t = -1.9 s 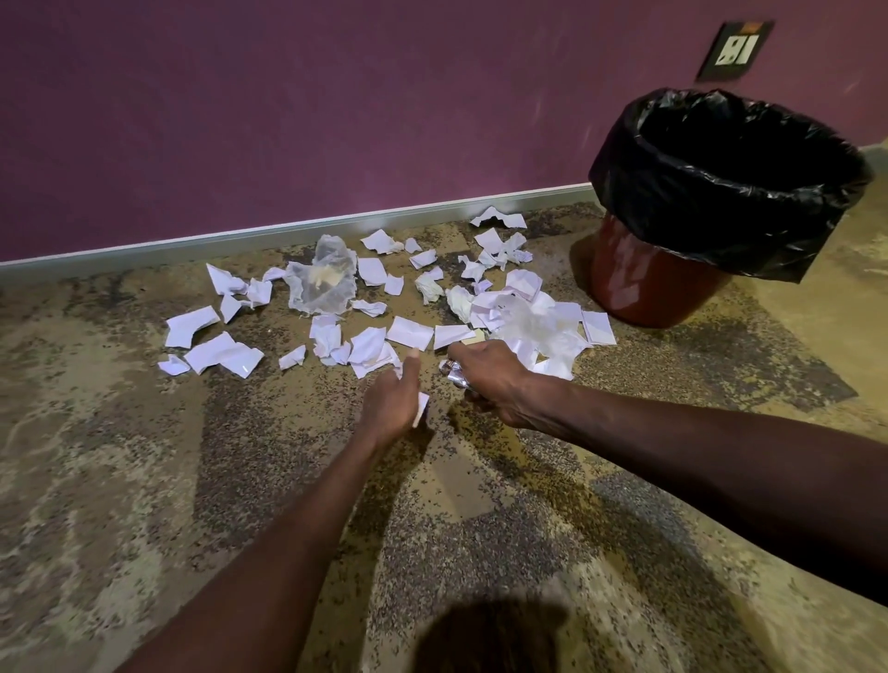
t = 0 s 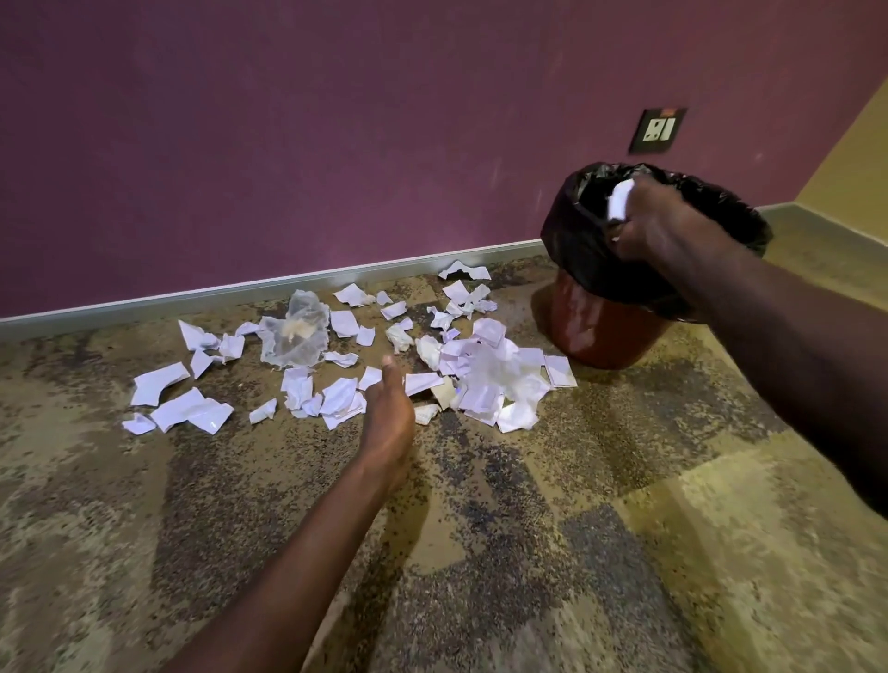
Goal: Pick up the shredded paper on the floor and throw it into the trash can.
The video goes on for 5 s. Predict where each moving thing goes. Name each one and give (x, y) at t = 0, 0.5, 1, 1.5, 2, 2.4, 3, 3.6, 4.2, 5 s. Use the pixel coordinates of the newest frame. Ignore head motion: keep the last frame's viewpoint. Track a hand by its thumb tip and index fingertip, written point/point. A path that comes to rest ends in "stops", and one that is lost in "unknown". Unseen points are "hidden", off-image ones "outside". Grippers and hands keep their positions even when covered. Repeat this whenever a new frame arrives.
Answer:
crumpled translucent wrapper: (296, 332) (296, 332) (296, 332) (296, 332) (296, 332) (296, 332) (296, 332) (296, 332) (300, 322) (365, 243)

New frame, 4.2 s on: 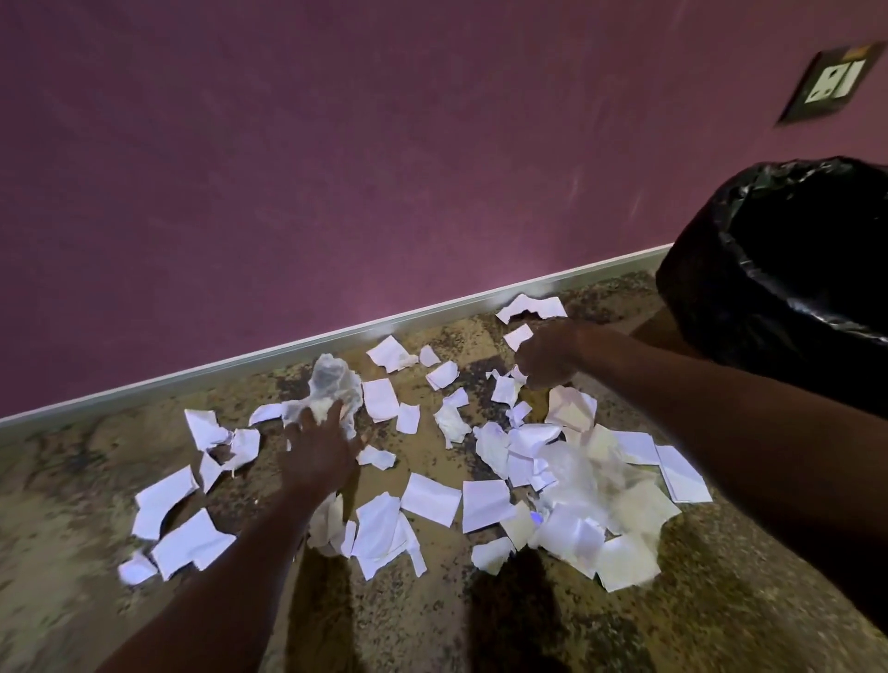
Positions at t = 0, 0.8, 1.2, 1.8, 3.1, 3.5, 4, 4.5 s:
crumpled translucent wrapper: (327, 395) (396, 340) (407, 344) (461, 351) (387, 344) (537, 247) (794, 80) (804, 276)
bunch of small white paper scraps: (329, 526) (329, 526) (329, 526) (319, 500) (370, 354) hidden hidden hidden
left hand: (349, 449)/(329, 438) (399, 359)/(410, 350) (392, 334)/(437, 359) (363, 503)/(325, 473) (379, 347)/(378, 338) (409, 313)/(416, 288) (400, 350)/(413, 345) (400, 376)/(414, 395)
right hand: (529, 375)/(537, 369) (387, 350)/(387, 369) (382, 361)/(391, 391) (457, 354)/(476, 350) (365, 358)/(357, 377) (413, 301)/(394, 330) (755, 71)/(763, 121) (783, 174)/(879, 194)

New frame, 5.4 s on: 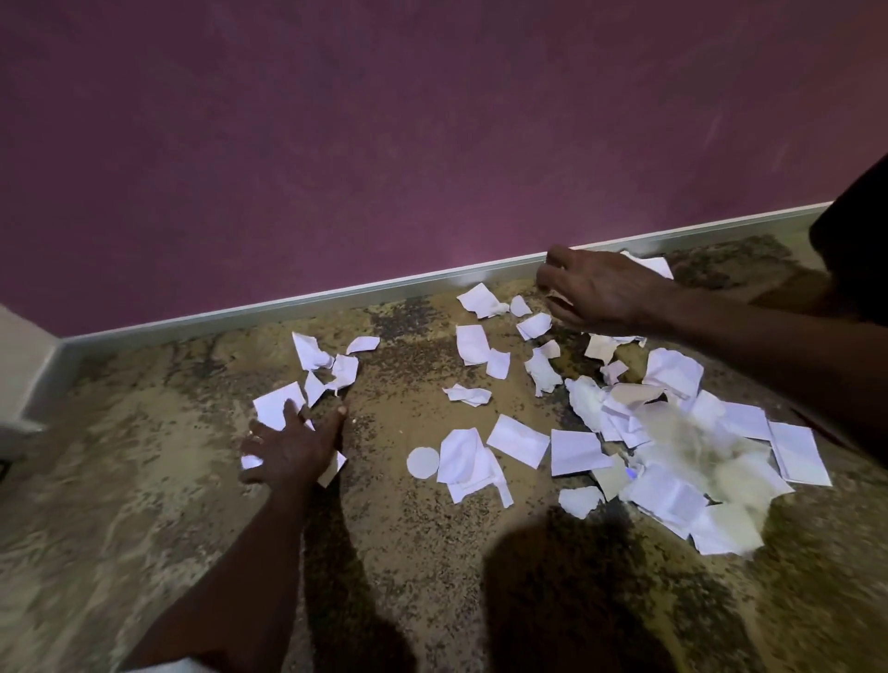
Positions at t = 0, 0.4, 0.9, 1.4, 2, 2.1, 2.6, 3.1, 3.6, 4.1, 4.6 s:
overlapping white paper pieces: (305, 459) (335, 470) (403, 356) (457, 336) (519, 312) (523, 316) (504, 319) (499, 301) (548, 284) (821, 111) outside
long torn white paper piece: (277, 404) (277, 404) (277, 404) (277, 404) (286, 394) (287, 393) (306, 402) (397, 334) (510, 314) (716, 163) outside
left hand: (339, 405)/(317, 429) (319, 423)/(309, 439) (398, 342)/(399, 344) (467, 281)/(491, 295) (306, 373)/(277, 367) (323, 379)/(287, 374) (301, 423)/(302, 413) (393, 332)/(397, 339) (537, 297)/(529, 277) (563, 267)/(565, 272) (583, 274)/(584, 274)
right hand: (550, 297)/(555, 289) (538, 317)/(553, 317) (410, 331)/(419, 325) (473, 291)/(474, 314) (506, 322)/(503, 318) (512, 323)/(508, 317) (488, 335)/(484, 329) (476, 316)/(472, 313) (488, 278)/(515, 300) (717, 119)/(736, 130) outside

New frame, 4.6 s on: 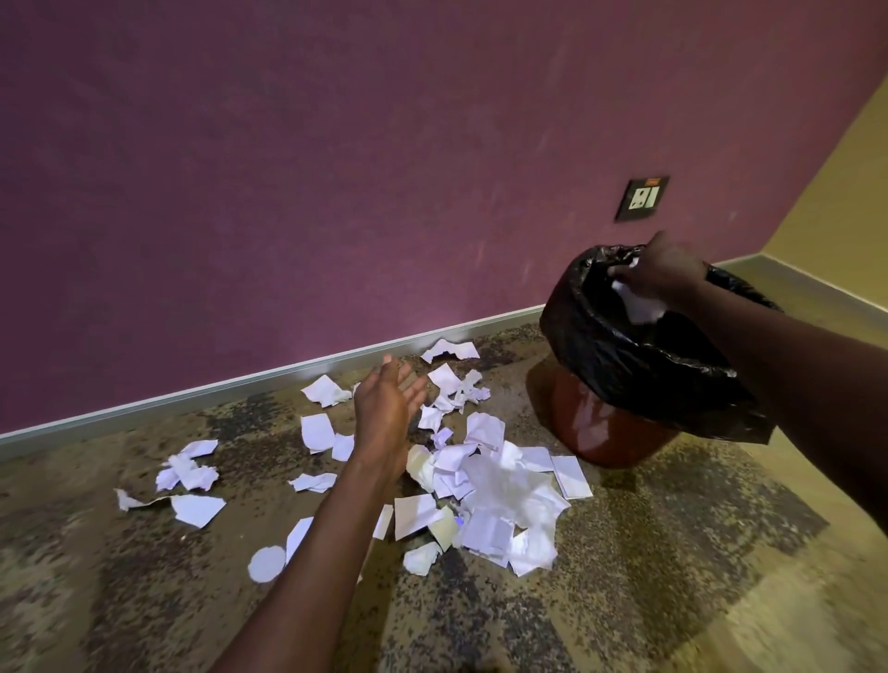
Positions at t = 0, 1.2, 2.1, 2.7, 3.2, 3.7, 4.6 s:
cluster of twisted paper scraps: (186, 479) (185, 469) (293, 399) (338, 384) (378, 371) (383, 373) (381, 380)
creased white paper pieces: (298, 538) (298, 538) (298, 538) (298, 538) (298, 538) (319, 542) (322, 547)
left hand: (390, 359)/(396, 359) (233, 479)/(205, 451) (289, 387)/(305, 393) unknown
right hand: (615, 266)/(663, 252) (395, 379)/(402, 373) (306, 371)/(325, 402) unknown

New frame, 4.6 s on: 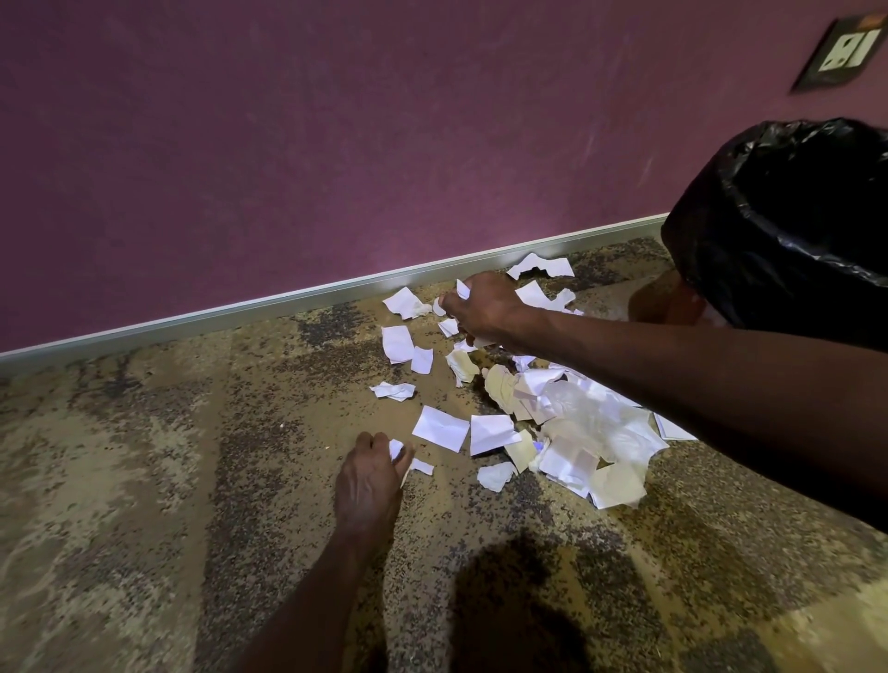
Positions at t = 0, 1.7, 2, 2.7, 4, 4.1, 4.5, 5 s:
cluster of twisted paper scraps: (462, 290) hidden (594, 176) hidden hidden hidden hidden hidden
creased white paper pieces: (398, 452) (471, 308) (568, 230) hidden hidden hidden hidden hidden
large handful of paper and tissue: (592, 423) (592, 423) (592, 423) (592, 423) (556, 464) (557, 438) (565, 349) (772, 115)
rectangular white paper pieces: (440, 427) (440, 427) hidden hidden (498, 422) (484, 410) (469, 383) (559, 260)
left hand: (411, 446)/(388, 455) (449, 282)/(473, 277) (475, 263)/(500, 276) (472, 359)/(437, 360) (483, 439)/(494, 417) (471, 426)/(479, 406) (459, 379)/(452, 367) (531, 271)/(541, 225)

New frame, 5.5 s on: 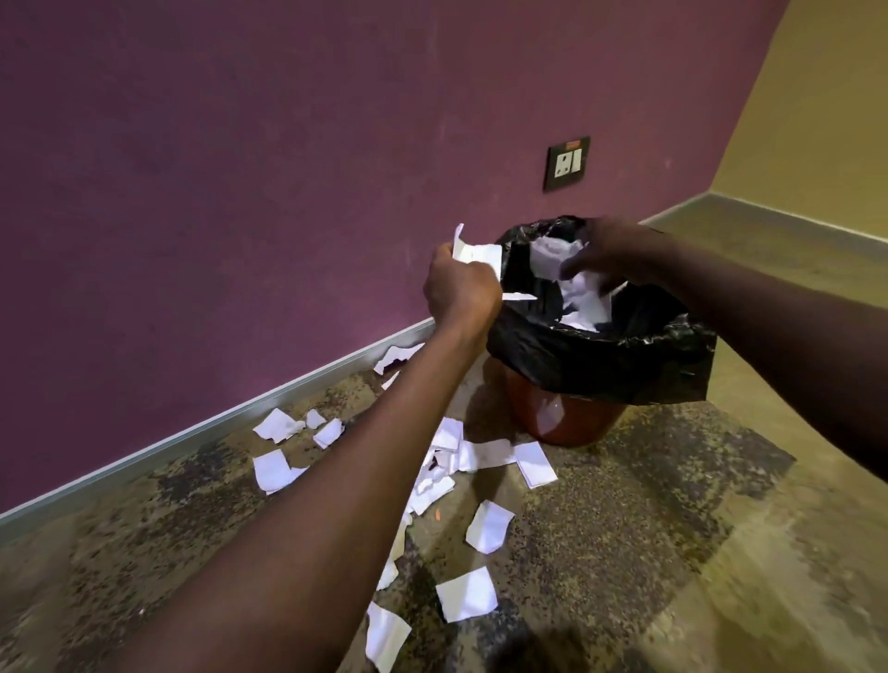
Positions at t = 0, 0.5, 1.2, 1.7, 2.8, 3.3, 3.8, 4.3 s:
large handful of paper and tissue: (573, 279) (624, 318) stops
rectangular white paper pieces: (479, 258) (584, 320) hidden hidden hidden hidden hidden hidden
handful of crumpled white paper scraps: (437, 462) (437, 462) (437, 462) (433, 474) (440, 289) (572, 269) (574, 320) (574, 320)
left hand: (465, 267)/(462, 246) (484, 250)/(496, 268) (454, 503)/(417, 443) (395, 486)/(410, 453) (436, 299)/(442, 307) (569, 246)/(574, 255) (456, 308)/(457, 296) (416, 490)/(400, 492)
right hand: (568, 280)/(576, 265) (568, 209)/(559, 209) (491, 478)/(443, 413) (455, 469)/(438, 447) (433, 292)/(452, 297) (575, 236)/(571, 242) (532, 236)/(523, 239) (490, 494)/(477, 448)

